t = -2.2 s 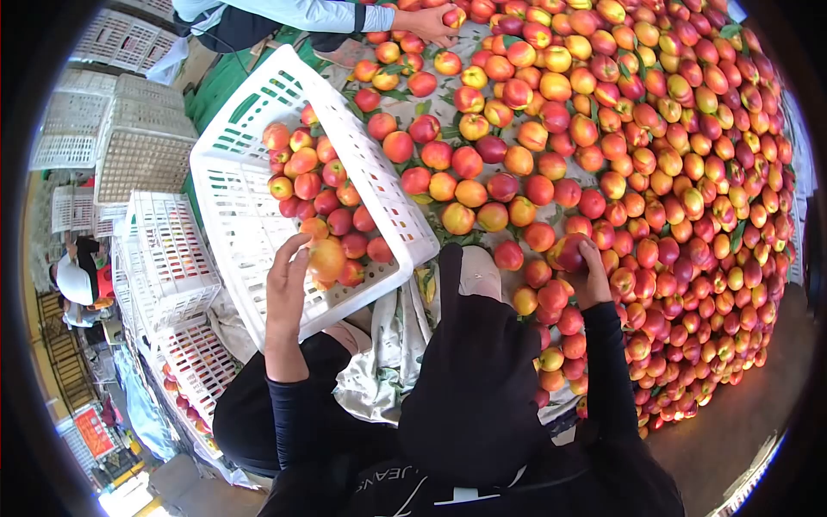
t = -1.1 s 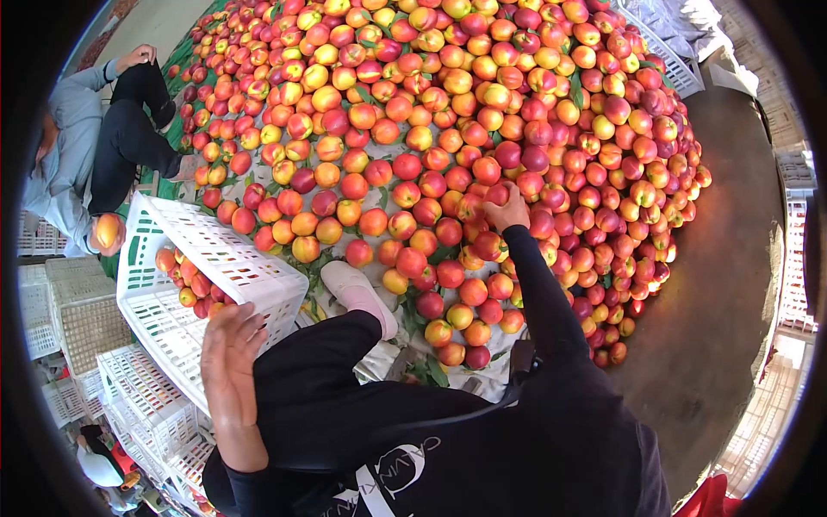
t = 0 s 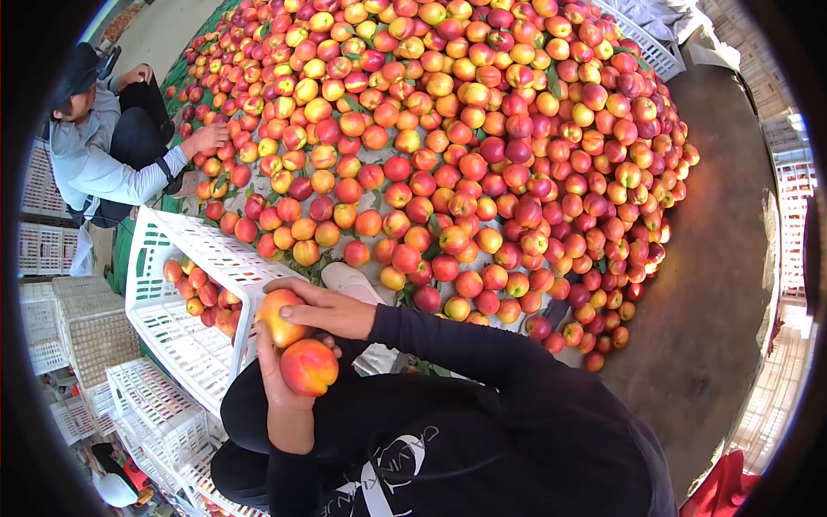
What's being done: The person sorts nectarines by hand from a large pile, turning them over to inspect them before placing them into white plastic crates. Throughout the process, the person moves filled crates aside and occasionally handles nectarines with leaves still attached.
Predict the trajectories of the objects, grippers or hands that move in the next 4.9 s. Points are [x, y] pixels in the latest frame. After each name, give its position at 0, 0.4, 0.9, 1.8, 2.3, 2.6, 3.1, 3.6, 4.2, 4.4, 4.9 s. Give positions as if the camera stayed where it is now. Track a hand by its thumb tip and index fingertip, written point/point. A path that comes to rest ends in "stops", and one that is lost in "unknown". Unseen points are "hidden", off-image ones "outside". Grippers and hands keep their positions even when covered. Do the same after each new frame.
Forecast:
red and yellow nectarine: [309, 367] [173, 371] hidden hidden hidden hidden hidden hidden hidden hidden hidden
orange-yellow nectarine: [280, 317] [155, 356] hidden hidden hidden hidden hidden hidden hidden hidden hidden
orange-yellow nectarine with stem: hidden hidden hidden [460, 242] [321, 272] hidden hidden hidden hidden hidden hidden
orange-yellow nectarine: hidden hidden hidden hidden hidden [375, 275] [175, 297] hidden hidden hidden hidden
red-orange nectarine: hidden hidden hidden hidden hidden hidden hidden [362, 194] [193, 314] hidden hidden
yellow-red nectarine: hidden hidden hidden hidden hidden hidden hidden hidden [462, 89] [472, 94] [323, 205]
left hand: [253, 323]/[299, 306] [147, 363]/[160, 348] [155, 336]/[161, 305] [176, 328]/[184, 301] [282, 298]/[290, 289] [218, 305]/[225, 293] [160, 368]/[162, 352] [266, 292]/[280, 283] [171, 317]/[183, 293] [158, 307]/[163, 292] [303, 196]/[323, 192]
right hand: [284, 308]/[268, 292] [458, 244]/[476, 232] [382, 241]/[403, 233] [442, 238]/[470, 237] [396, 284]/[385, 268] [369, 290]/[376, 263] [268, 272]/[261, 243] [355, 198]/[365, 181] [447, 110]/[466, 88] [465, 107]/[482, 80] [437, 148]/[435, 122]

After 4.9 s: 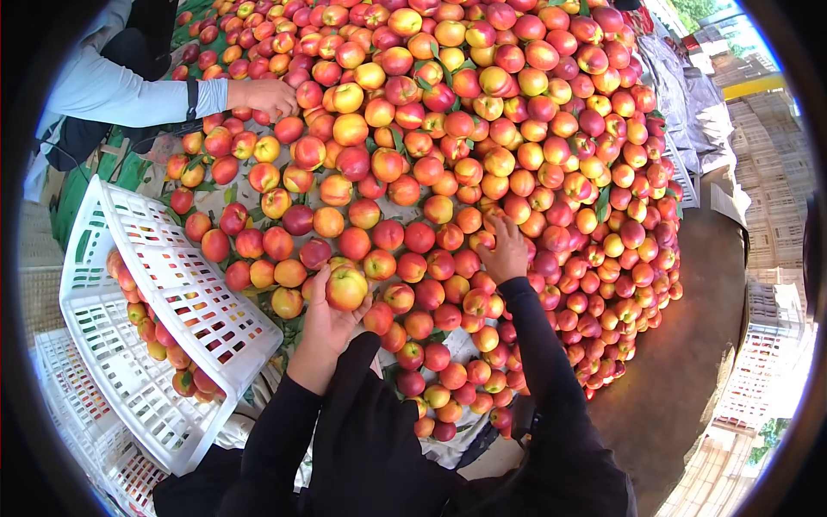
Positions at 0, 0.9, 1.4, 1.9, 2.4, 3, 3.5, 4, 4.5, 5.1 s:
orange-yellow nectarine: hidden hidden [471, 220] [413, 217] [325, 326] [349, 380] [162, 395] hidden hidden hidden
red nectarine: hidden hidden hidden hidden hidden [351, 327] [138, 365] hidden hidden hidden
orange nectarine: hidden hidden hidden hidden hidden hidden [465, 217] [330, 322] [315, 347] [179, 432]
red and green nectarine: hidden hidden hidden hidden hidden hidden hidden hidden [447, 214] [144, 391]
left hand: [322, 267]/[347, 266] [167, 460]/[179, 445] [274, 372]/[290, 365] [305, 281]/[324, 273] [301, 294]/[321, 302] [318, 320]/[359, 305] [123, 375]/[112, 347] [307, 292]/[330, 288] [297, 306]/[324, 311] [132, 404]/[144, 364]
right hand: [483, 246]/[492, 216] [263, 356]/[247, 325] [435, 231]/[462, 212] [403, 228]/[421, 205] [467, 213]/[467, 208] [438, 280]/[440, 258] [454, 217]/[476, 202] [409, 258]/[417, 230] [438, 219]/[456, 203] [442, 296]/[458, 276]

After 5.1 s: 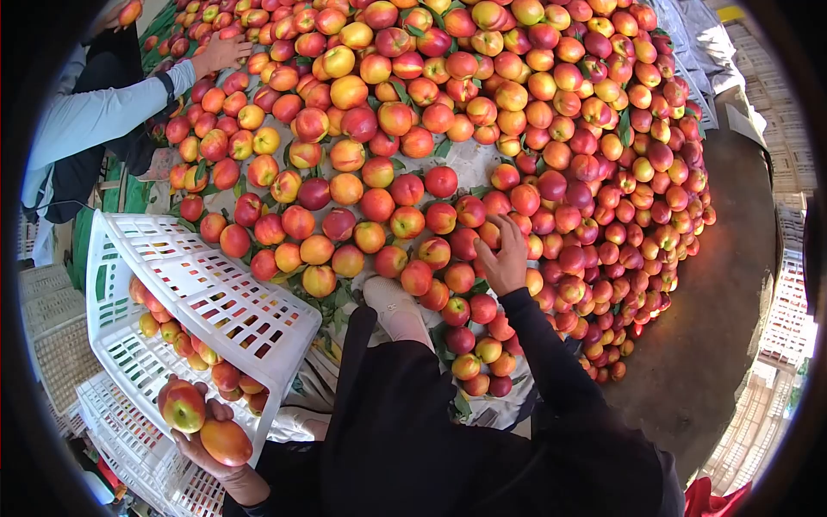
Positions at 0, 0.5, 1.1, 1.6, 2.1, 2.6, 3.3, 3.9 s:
red and yellow nectarine: hidden hidden hidden [529, 243] [400, 292] [368, 325] [364, 375] hidden
red nectarine: hidden hidden hidden hidden hidden [579, 166] [354, 324] hidden
yellow-red nectarine: hidden hidden hidden hidden hidden hidden [532, 188] [515, 203]
left hand: [171, 424]/[179, 379] [294, 345]/[302, 311] [364, 270]/[384, 259] [354, 269]/[367, 261] [373, 263]/[394, 255] [345, 288]/[369, 300] [317, 324]/[356, 290] [173, 403]/[164, 364]
right hand: [479, 242]/[492, 218] [453, 218]/[446, 215] [509, 208]/[518, 190] [517, 242]/[541, 233] [448, 285]/[439, 257] [563, 165]/[592, 158] [522, 203]/[532, 180] [530, 197]/[512, 202]

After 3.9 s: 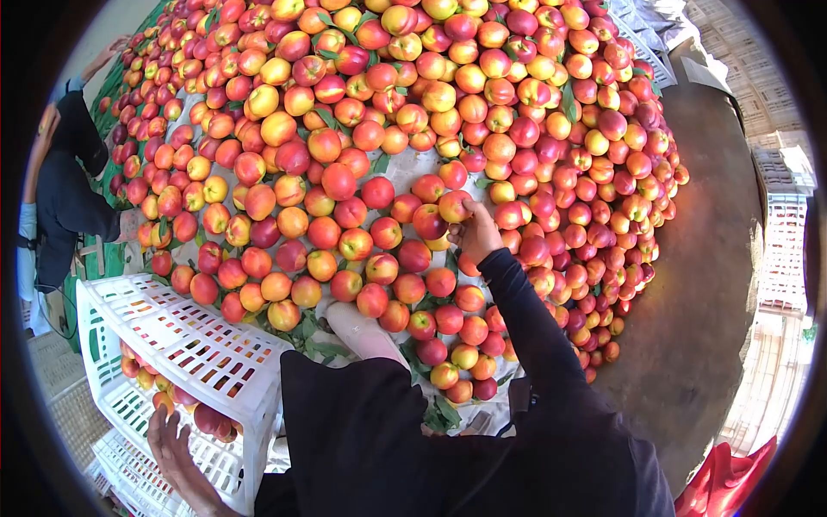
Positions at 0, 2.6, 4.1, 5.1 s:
yellow-red nectarine: [455, 207] outside hidden hidden
left hand: [161, 443]/[150, 411] [172, 510]/[172, 514] outside [346, 338]/[353, 324]
right hand: [469, 198]/[454, 206] [225, 513]/[225, 491] outside/[471, 498] [499, 227]/[504, 202]

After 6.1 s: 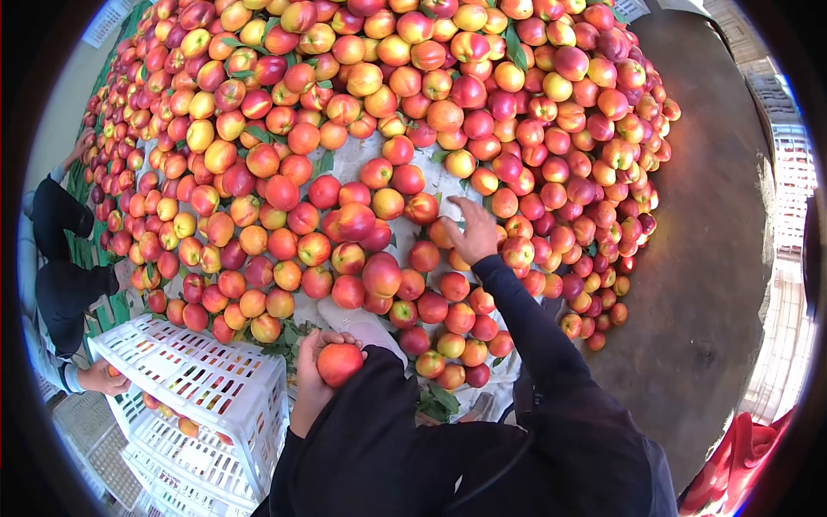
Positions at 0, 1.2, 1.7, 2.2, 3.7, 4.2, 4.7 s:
red-orange nectarine: [340, 364] [283, 390] [275, 454] [219, 489] hidden hidden hidden
orange nectarine: [443, 233] [265, 353] [236, 428] [198, 492] hidden hidden hidden
dark red nectarine: hidden hidden [265, 382] [197, 475] hidden hidden hidden
red nectarine: hidden hidden hidden hidden [501, 211] [333, 323] [335, 357]
left hand: [313, 330]/[335, 343] [241, 361]/[274, 330] [223, 444]/[233, 405] [198, 503]/[189, 475] [292, 341]/[309, 327] [301, 303]/[325, 295] [308, 315]/[336, 316]
right hand: [448, 223]/[456, 201] [479, 181]/[502, 157] [269, 395]/[261, 359] [274, 459]/[261, 435] [486, 212]/[510, 203] [440, 239]/[453, 209] [442, 209]/[448, 199]

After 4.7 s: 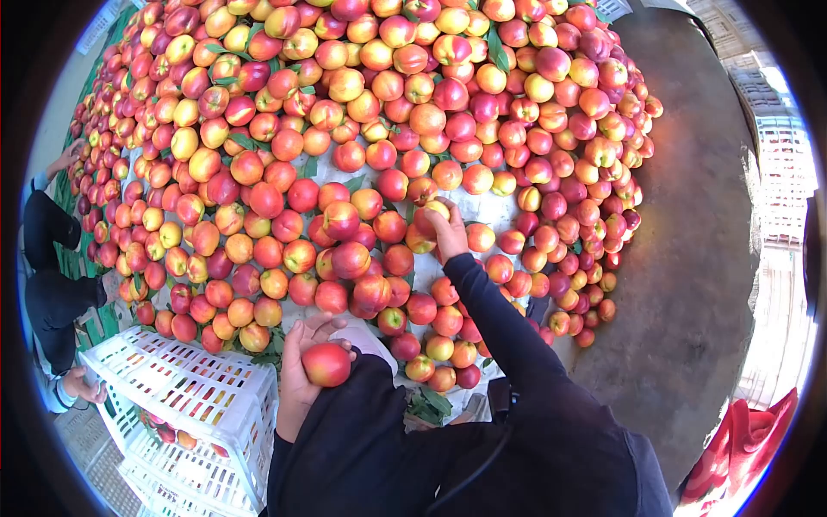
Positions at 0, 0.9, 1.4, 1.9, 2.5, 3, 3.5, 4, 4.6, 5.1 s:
red nectarine: [326, 363] [305, 367] [298, 397] [253, 492] hidden hidden hidden hidden hidden hidden
red and yellow nectarine: [432, 218] [280, 329] [272, 362] [212, 471] [217, 515] hidden hidden hidden hidden hidden
yellow-green nectarine: hidden [461, 212] [316, 359] [226, 460] hidden hidden hidden hidden hidden hidden
dark red nectarine: hidden hidden hidden hidden hidden hidden [473, 280] [432, 310] [350, 363] [360, 388]
red-orange nectarine: hidden hidden hidden hidden hidden hidden hidden hidden [476, 229] [354, 336]
left hand: [296, 322]/[324, 322] [252, 332]/[298, 308] [251, 355]/[293, 342] [199, 479]/[204, 455] outside/[222, 513] outside/[212, 496] [204, 515]/[194, 490] [198, 446]/[201, 415] [326, 338]/[348, 336] [331, 341]/[357, 316]
right hand: [426, 212]/[432, 202] [444, 219]/[459, 202] [503, 249]/[512, 223] [471, 236]/[479, 209] [178, 504]/[170, 477] [521, 340]/[525, 316] [466, 297]/[469, 278] [433, 251]/[447, 229] [464, 246]/[480, 218] [403, 309]/[391, 276]

